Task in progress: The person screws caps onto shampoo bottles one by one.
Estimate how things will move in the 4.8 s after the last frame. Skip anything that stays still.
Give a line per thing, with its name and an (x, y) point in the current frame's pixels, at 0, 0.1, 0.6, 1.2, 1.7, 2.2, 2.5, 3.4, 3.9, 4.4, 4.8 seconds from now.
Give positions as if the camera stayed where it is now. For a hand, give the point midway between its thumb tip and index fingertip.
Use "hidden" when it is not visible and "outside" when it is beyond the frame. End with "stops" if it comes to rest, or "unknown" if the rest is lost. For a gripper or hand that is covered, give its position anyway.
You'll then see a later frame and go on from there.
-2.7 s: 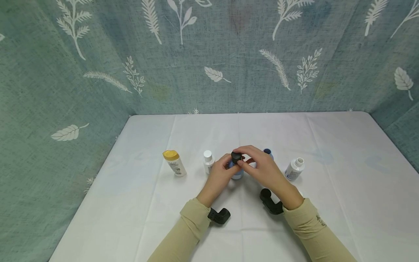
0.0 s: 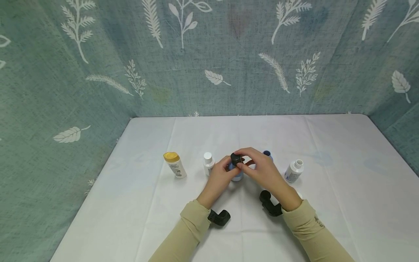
left hand: (234, 162) (234, 162) (234, 163) (234, 163) (234, 164) (233, 164) (233, 164) (233, 160) (233, 154) (234, 149) (244, 147)

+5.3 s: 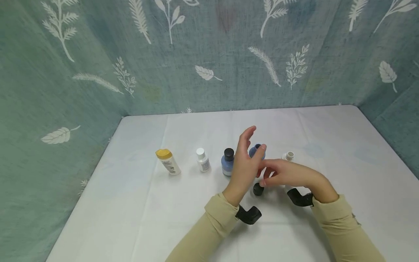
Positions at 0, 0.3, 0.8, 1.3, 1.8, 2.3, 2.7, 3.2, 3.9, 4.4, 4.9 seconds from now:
black bottle cap: (258, 189) (258, 189) (257, 190) (256, 186) (269, 170) (267, 150) (262, 145) (262, 146) stops
left hand: (251, 136) (253, 138) (253, 143) (253, 148) (253, 148) (255, 151) stops
right hand: (249, 179) (250, 180) (248, 189) (247, 187) (257, 165) (259, 146) (255, 142) (253, 145) (250, 149) stops

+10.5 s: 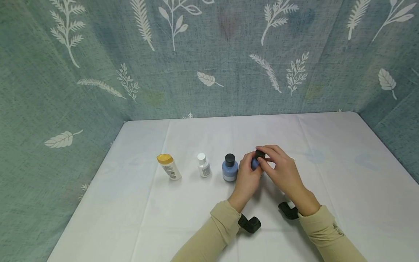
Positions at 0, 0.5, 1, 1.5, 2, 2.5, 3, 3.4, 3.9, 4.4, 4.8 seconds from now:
left hand: (254, 157) (254, 157) (254, 158) (255, 157) (255, 158) (254, 157) (255, 158) (255, 157) (260, 153) (271, 155) (277, 163)
right hand: (250, 154) (250, 154) (250, 155) (252, 154) (250, 155) (250, 155) (249, 156) (249, 155) (262, 144) (285, 133) (289, 146)

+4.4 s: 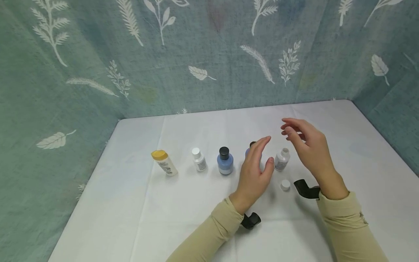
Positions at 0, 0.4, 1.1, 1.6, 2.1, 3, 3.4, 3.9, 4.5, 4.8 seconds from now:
white bottle cap: (285, 186) (285, 186) (285, 186) (284, 188) (281, 184) (291, 147) (286, 146) (285, 149) stops
left hand: (262, 148) (270, 156) (270, 156) (276, 151) (276, 152) (277, 154) stops
right hand: (276, 125) (281, 138) (278, 171) (271, 183) (271, 182) (284, 146) (277, 145) (277, 147) (273, 152) (277, 152)

